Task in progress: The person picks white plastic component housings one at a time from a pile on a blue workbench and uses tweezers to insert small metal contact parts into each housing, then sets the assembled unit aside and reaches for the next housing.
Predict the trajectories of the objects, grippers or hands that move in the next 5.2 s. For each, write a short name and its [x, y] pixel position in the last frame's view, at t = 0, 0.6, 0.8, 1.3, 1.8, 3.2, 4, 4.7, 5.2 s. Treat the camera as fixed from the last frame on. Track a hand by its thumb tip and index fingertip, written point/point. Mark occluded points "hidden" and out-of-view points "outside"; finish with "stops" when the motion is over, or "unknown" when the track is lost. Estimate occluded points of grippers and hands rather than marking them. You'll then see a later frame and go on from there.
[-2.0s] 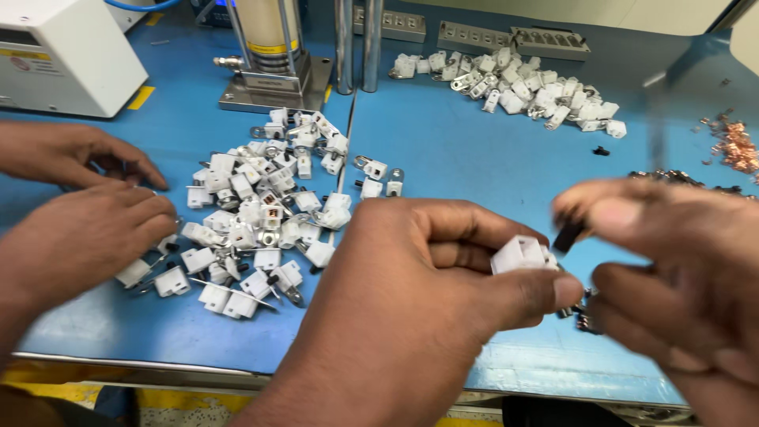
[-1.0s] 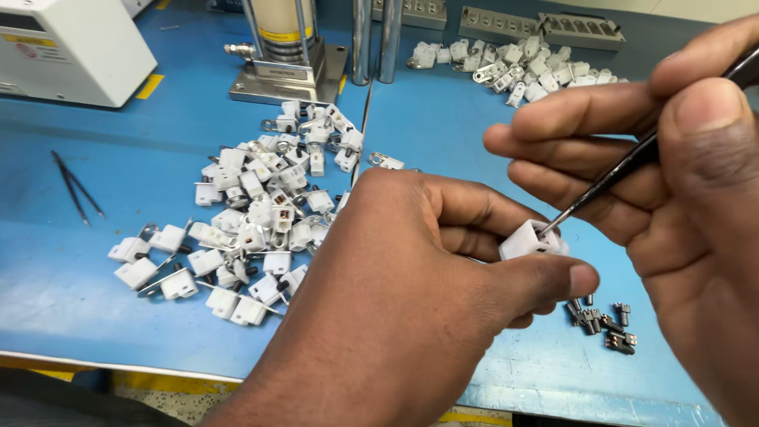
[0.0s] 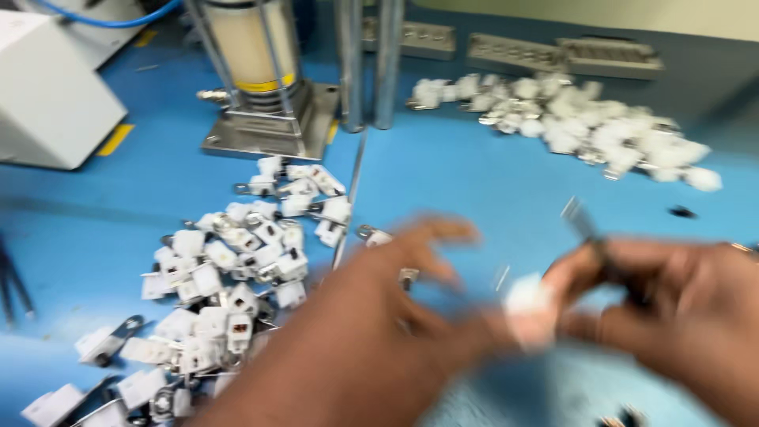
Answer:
metal tweezers: [600, 253] [683, 373] [700, 335] [686, 344] outside [733, 308] [739, 330] [520, 116] [633, 316]
white plastic housing: [528, 297] outside outside outside outside [575, 373] [580, 328] [273, 256] hidden
black and copper contact part: hidden hidden [637, 374] [618, 338] [613, 339] [614, 378] hidden hidden hidden
left hand: [524, 323]/[470, 255] outside outside outside outside outside/[573, 383] [642, 371]/[603, 318] [292, 270]/[249, 270] outside
right hand: [575, 316]/[586, 295] [618, 405]/[640, 415] [641, 363]/[652, 365] [636, 358]/[647, 341] [666, 394]/[682, 344] outside/[720, 254] unknown

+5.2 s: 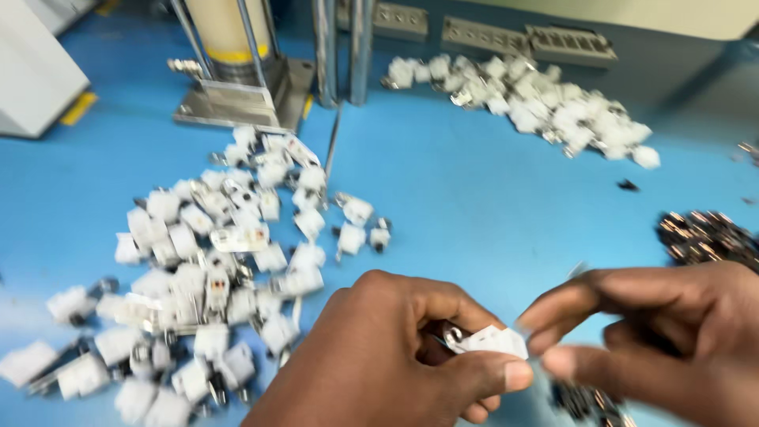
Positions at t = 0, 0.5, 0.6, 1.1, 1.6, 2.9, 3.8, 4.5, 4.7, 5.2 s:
metal tweezers: [581, 273] [638, 321] [731, 275] [635, 274] [724, 294] [658, 290] [635, 290] [713, 286] [657, 270] [436, 69]
white plastic housing: [492, 344] [537, 410] [550, 393] [505, 386] [554, 379] hidden hidden hidden hidden hidden
white plastic housing: hidden hidden hidden hidden hidden [487, 360] [524, 379] [528, 395] [514, 347] [277, 245]
black and copper contact part: hidden hidden [615, 297] [608, 319] [591, 379] hidden hidden hidden hidden hidden
black and copper contact part: hidden hidden hidden hidden hidden hidden hidden [557, 395] [545, 343] hidden
left hand: [506, 375]/[483, 365] outside outside/[539, 419] outside/[540, 404] outside/[565, 417] [534, 363]/[517, 370] outside/[541, 382] outside/[555, 416] [547, 411]/[519, 380] [288, 267]/[288, 280]
right hand: [560, 352]/[565, 318] [625, 353]/[628, 344] [633, 312]/[627, 293] [595, 324]/[600, 291] outside/[662, 173] [556, 348]/[557, 297] [596, 342]/[576, 326] outside/[748, 150] outside/[649, 202] [429, 99]/[429, 94]

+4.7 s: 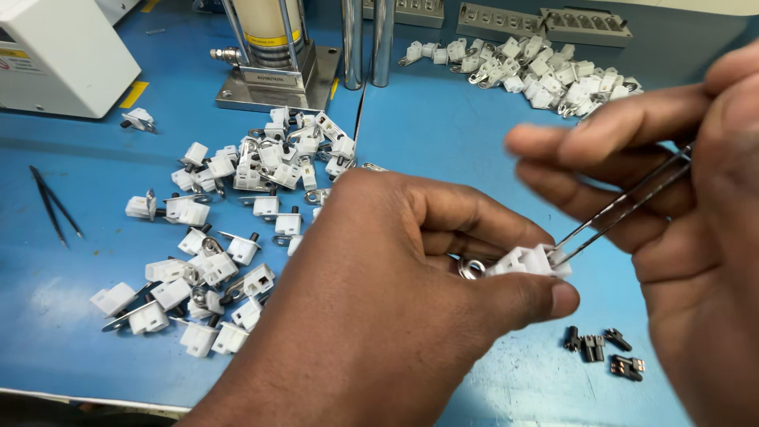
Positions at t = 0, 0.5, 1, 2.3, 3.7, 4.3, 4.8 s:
metal tweezers: [646, 190] [453, 50] [516, 163] [693, 221] [451, 26] [593, 267] [621, 317]
white plastic housing: [525, 263] [312, 208] hidden hidden hidden hidden hidden
white plastic housing: hidden hidden [467, 209] [503, 271] [313, 246] hidden hidden
white plastic housing: hidden hidden hidden hidden hidden [519, 264] [508, 350]
left hand: [552, 306]/[529, 293] [324, 225]/[322, 240] [480, 216]/[466, 207] [541, 301]/[520, 280] [335, 246]/[304, 253] [539, 265]/[508, 268] [532, 374]/[508, 363]
right hand: [747, 120]/[640, 135] [447, 79]/[446, 75] [514, 236]/[517, 202] [581, 249]/[587, 238] [449, 74]/[454, 54] [520, 281]/[537, 225] [589, 347]/[615, 348]

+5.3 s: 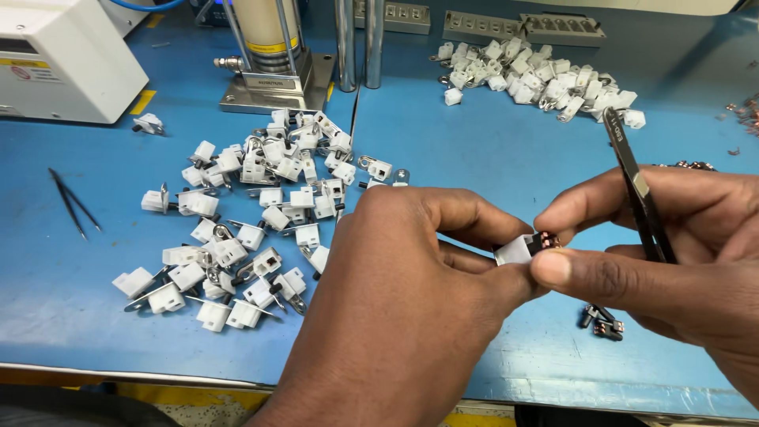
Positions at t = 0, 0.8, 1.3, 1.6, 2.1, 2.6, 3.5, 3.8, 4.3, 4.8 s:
metal tweezers: [642, 196] [607, 129] [578, 108] [562, 100] [529, 89] [506, 174] [684, 226] [684, 248] [634, 217] [670, 220]
white plastic housing: [516, 251] [513, 235] [503, 181] [497, 150] [392, 208] hidden hidden hidden hidden hidden
white plastic housing: [453, 96] [453, 96] [453, 96] [453, 96] [453, 96] [462, 200] [568, 250] [562, 231] [500, 251] [504, 237]
black and copper contact part: [542, 242] [517, 229] [507, 171] [502, 146] hidden hidden hidden hidden hidden hidden
black and copper contact part: hidden hidden hidden hidden hidden hidden [625, 220] [642, 233] [589, 242] [609, 214]
left hand: [550, 275]/[519, 255] [527, 267]/[500, 258] [517, 196]/[503, 204] [525, 150]/[513, 168] [416, 201]/[408, 213] [443, 207]/[420, 163] [625, 286]/[570, 270] [612, 262]/[566, 254] [535, 278]/[497, 273] [576, 258]/[554, 249]
right hand: [568, 264]/[579, 234] [658, 64]/[629, 59] [611, 38]/[556, 65] [590, 47]/[531, 87] [503, 89]/[493, 95] [512, 204]/[518, 219] [646, 241]/[617, 246] [653, 207]/[627, 217] [624, 222]/[607, 243] [649, 188]/[615, 217]

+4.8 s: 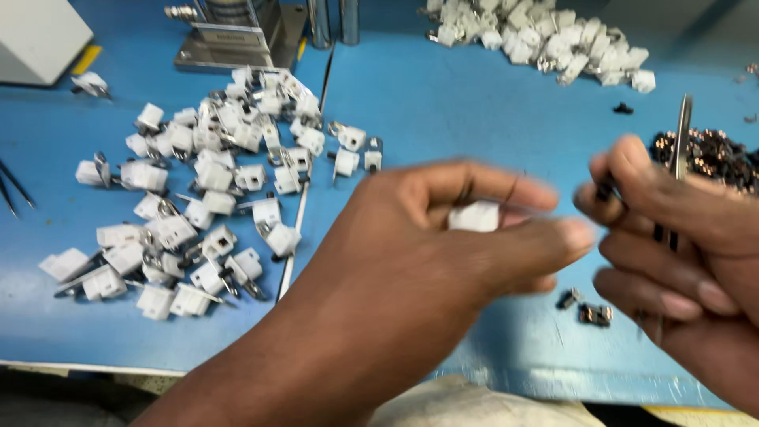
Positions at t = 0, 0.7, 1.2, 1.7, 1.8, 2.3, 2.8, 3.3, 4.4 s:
metal tweezers: [674, 196] [700, 321] [709, 374] outside outside outside outside outside [533, 177]
white plastic housing: [474, 217] [362, 249] [298, 328] [245, 395] [230, 423] outside outside outside [276, 367]
black and copper contact part: [605, 189] [433, 239] [370, 333] [315, 417] outside outside outside hidden [347, 326]
left hand: [558, 243]/[536, 229] [447, 284]/[425, 252] [388, 391]/[367, 354] outside/[312, 426] outside outside unknown
right hand: [653, 159]/[611, 192] [657, 277]/[623, 289] [657, 319]/[627, 333] [698, 395]/[659, 402] outside outside outside [648, 311]/[658, 296] [448, 231]/[450, 212]

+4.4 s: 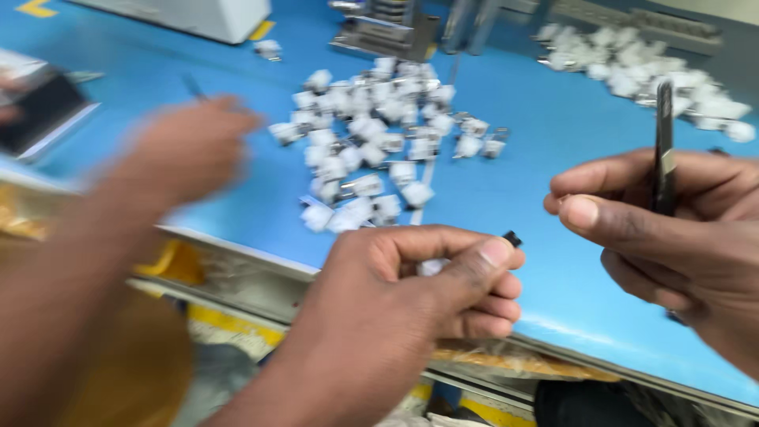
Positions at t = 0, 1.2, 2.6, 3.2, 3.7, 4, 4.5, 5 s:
metal tweezers: [664, 166] [702, 135] outside [743, 111] [727, 124] [757, 273] outside outside
white plastic housing: [432, 268] [522, 210] [632, 181] [456, 188] hidden hidden hidden hidden
white plastic housing: hidden hidden hidden hidden [671, 128] [598, 223] [626, 226] [688, 135]
black and copper contact part: [511, 240] hidden [654, 177] hidden hidden hidden hidden hidden
black and copper contact part: [654, 294] [654, 294] [654, 294] [654, 294] [654, 294] [654, 294] [662, 224] [729, 127]
left hand: [501, 247]/[516, 279] [579, 161]/[584, 222] [689, 206]/[638, 182] [495, 215]/[476, 201] [614, 159]/[583, 142] [647, 221]/[613, 238] [656, 246]/[630, 236] [736, 138]/[704, 135]
right hand: [574, 201]/[570, 191] [618, 187]/[613, 175] outside [697, 144]/[702, 155] [663, 164]/[668, 160] [638, 286]/[647, 280] [646, 231]/[648, 228] [717, 157]/[736, 144]

